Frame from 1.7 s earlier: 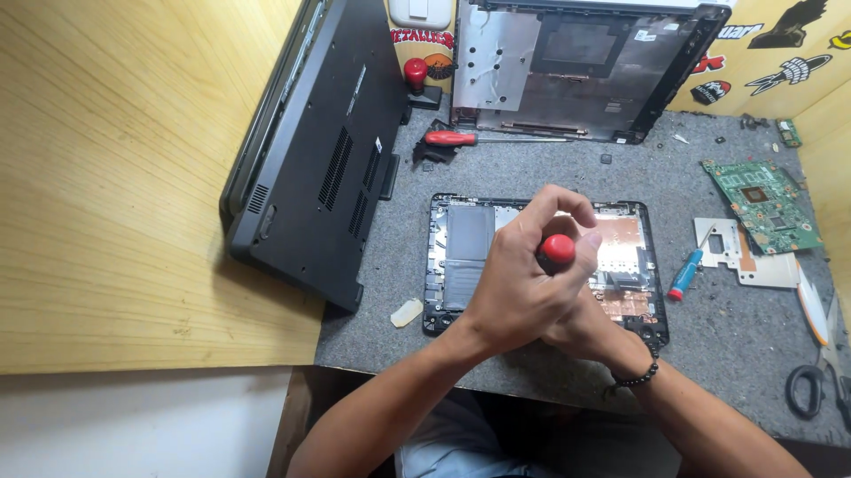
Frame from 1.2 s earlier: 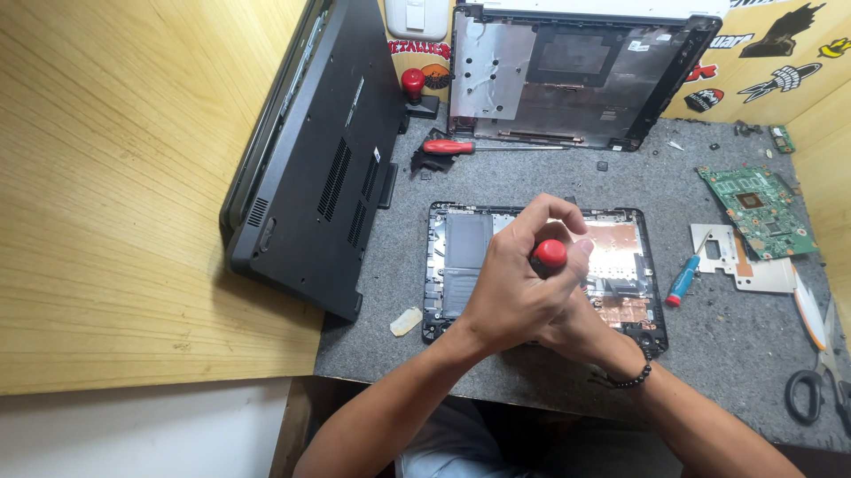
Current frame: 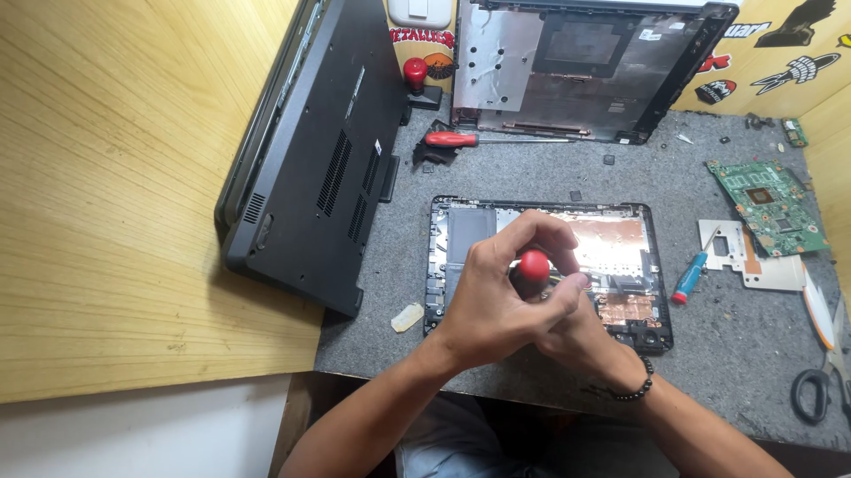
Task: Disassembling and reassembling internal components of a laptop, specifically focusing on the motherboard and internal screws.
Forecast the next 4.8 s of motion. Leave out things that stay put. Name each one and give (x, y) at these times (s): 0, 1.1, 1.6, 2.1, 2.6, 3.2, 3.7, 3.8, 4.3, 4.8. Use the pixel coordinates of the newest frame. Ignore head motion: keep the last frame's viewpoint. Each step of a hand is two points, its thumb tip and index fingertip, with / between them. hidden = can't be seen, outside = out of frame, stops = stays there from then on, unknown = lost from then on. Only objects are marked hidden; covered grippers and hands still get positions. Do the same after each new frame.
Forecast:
red and black screwdriver: (531, 272) (328, 362) (319, 355) (341, 358) (336, 356) (320, 358) (325, 351) (313, 336) (422, 194) (427, 191)
left hand: (583, 285)/(578, 249) (388, 330)/(370, 341) (376, 324)/(360, 337) (397, 329)/(376, 344) (390, 326)/(376, 342) (369, 329)/(359, 341) (378, 321)/(364, 334) (371, 299)/(358, 317) (444, 170)/(439, 192) (452, 169)/(447, 187)
right hand: (488, 323)/(491, 304) (583, 185)/(587, 192) (580, 188)/(581, 195) (599, 190)/(601, 196) (584, 186)/(583, 199) (444, 268)/(452, 272) (448, 263)/(446, 273) (442, 259)/(438, 264) (440, 269)/(454, 273) (443, 266)/(452, 271)

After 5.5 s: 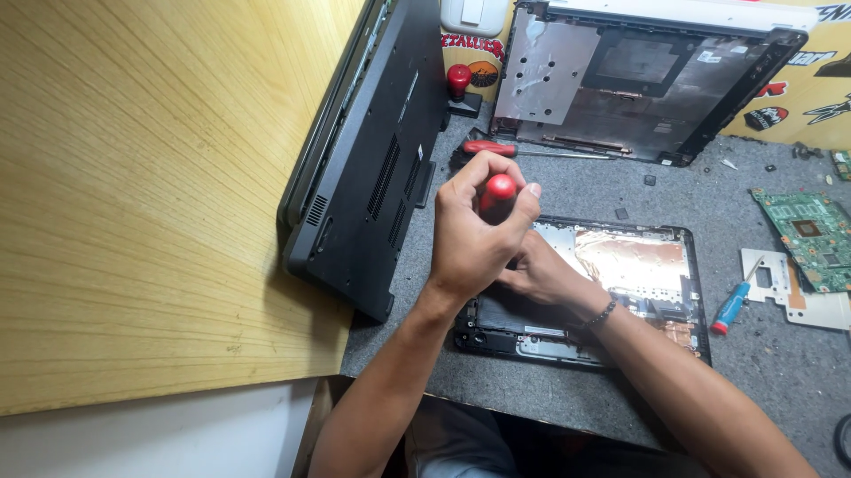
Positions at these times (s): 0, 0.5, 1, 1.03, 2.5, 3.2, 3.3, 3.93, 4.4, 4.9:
red and black screwdriver: (496, 202) (503, 201) (503, 198) (505, 200) (493, 203) (510, 203) (512, 201) (519, 195) (841, 229) outside
left hand: (535, 187)/(527, 192) (541, 185)/(532, 200) (538, 194)/(532, 196) (538, 195)/(532, 196) (534, 196)/(522, 193) (548, 186)/(527, 211) (550, 188)/(527, 210) (558, 228)/(533, 172) (604, 354)/(611, 306) (606, 370)/(605, 353)
right hand: (475, 268)/(474, 263) (469, 269)/(468, 266) (476, 269)/(476, 267) (474, 270)/(474, 267) (471, 267)/(473, 269) (481, 273)/(483, 276) (484, 270)/(488, 274) (484, 262)/(488, 270) (797, 292)/(775, 282) outside

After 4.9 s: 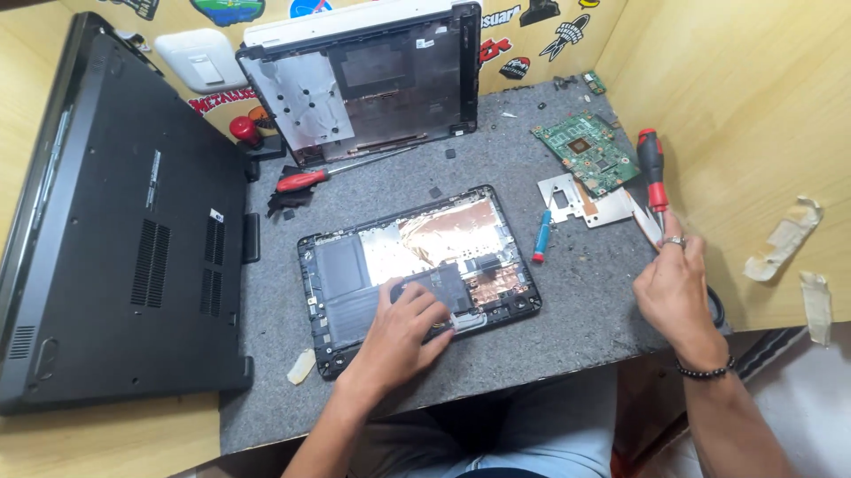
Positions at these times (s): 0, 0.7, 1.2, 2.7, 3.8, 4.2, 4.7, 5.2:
red and black screwdriver: (654, 179) hidden hidden hidden (633, 179) stops
green motherboard: (586, 153) (585, 145) (573, 135) (472, 255) (532, 230) (514, 252) (482, 239) (480, 251)
metal heat sink plate with copper strip: (585, 202) (585, 202) (588, 203) (551, 106) stops
left hand: (452, 336)/(442, 322) (418, 362)/(414, 358) (464, 351)/(451, 298) (435, 250)/(447, 238) (476, 324)/(473, 305) (473, 303)/(474, 289) (456, 228)/(458, 218) (453, 244)/(452, 238)
right hand: (664, 263)/(670, 210) (568, 189)/(632, 150) (562, 183)/(610, 127) (521, 143)/(537, 119) (552, 236)/(567, 200) (538, 255)/(549, 220) (506, 236)/(518, 200) (517, 282)/(507, 270)

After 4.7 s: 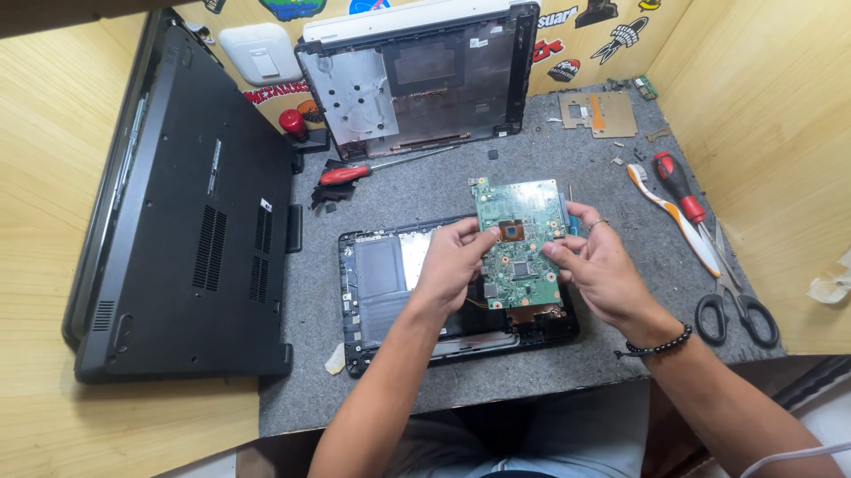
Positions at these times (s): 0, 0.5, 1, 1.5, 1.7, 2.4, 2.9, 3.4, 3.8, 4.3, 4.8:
green motherboard: (520, 243) (515, 255) (508, 248) (520, 250) (519, 248) (524, 248) (524, 246) (519, 248) (518, 255) (516, 256) (520, 263)
left hand: (495, 230)/(497, 220) (487, 247)/(485, 240) (482, 243)/(480, 236) (493, 246)/(492, 241) (495, 242)/(493, 236) (498, 246)/(497, 237) (499, 245)/(496, 235) (497, 244)/(489, 245) (507, 252)/(486, 231) (502, 316)/(505, 278) (468, 308)/(472, 311)
right hand: (546, 241)/(559, 206) (551, 287)/(542, 275) (547, 299)/(549, 299) (553, 281)/(568, 253) (558, 285)/(565, 251) (535, 285)/(536, 274) (533, 281)/(541, 254) (533, 284)/(528, 287) (524, 259)/(520, 262) (517, 253)/(514, 249) (516, 317)/(507, 276)

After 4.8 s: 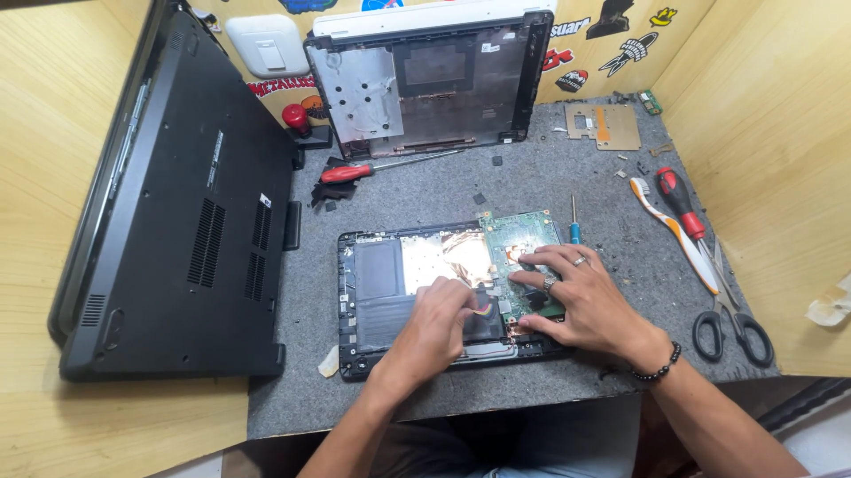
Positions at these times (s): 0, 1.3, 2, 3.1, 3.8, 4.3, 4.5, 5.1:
green motherboard: (524, 268) (534, 282) stops
left hand: (470, 312)/(474, 315) (506, 354)/(485, 294) stops
right hand: (517, 322)/(509, 281) (509, 325)/(518, 229) (546, 255)/(539, 207) (544, 230)/(539, 214) (540, 252)/(535, 219) (539, 321)/(534, 223) (538, 340)/(514, 258) (539, 326)/(520, 265)

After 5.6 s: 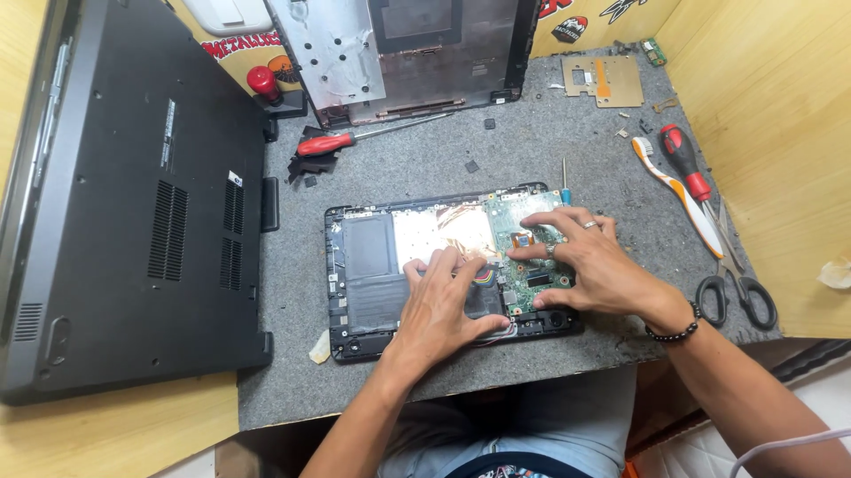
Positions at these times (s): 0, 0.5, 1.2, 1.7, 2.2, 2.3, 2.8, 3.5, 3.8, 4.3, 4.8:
green motherboard: (529, 251) (530, 241) (527, 245) (532, 243) (529, 246) (529, 246) (528, 243) (584, 148) (590, 147) (606, 166) (599, 166)
left hand: (507, 327)/(484, 263) (507, 296)/(494, 252) (506, 316)/(492, 253) (525, 295)/(495, 226) (513, 309)/(493, 242) (514, 309)/(492, 242) (517, 306)/(497, 229) (500, 319)/(493, 270) (496, 319)/(488, 269) (496, 320)/(484, 270) (462, 282)/(446, 243)
right hand: (531, 308)/(513, 260) (537, 295)/(534, 228) (549, 303)/(553, 197) (545, 300)/(554, 184) (544, 301)/(554, 190) (545, 302)/(554, 192) (542, 286)/(560, 177) (630, 149)/(637, 128) (647, 156)/(659, 137) (659, 179)/(670, 160) (647, 193)/(647, 161)

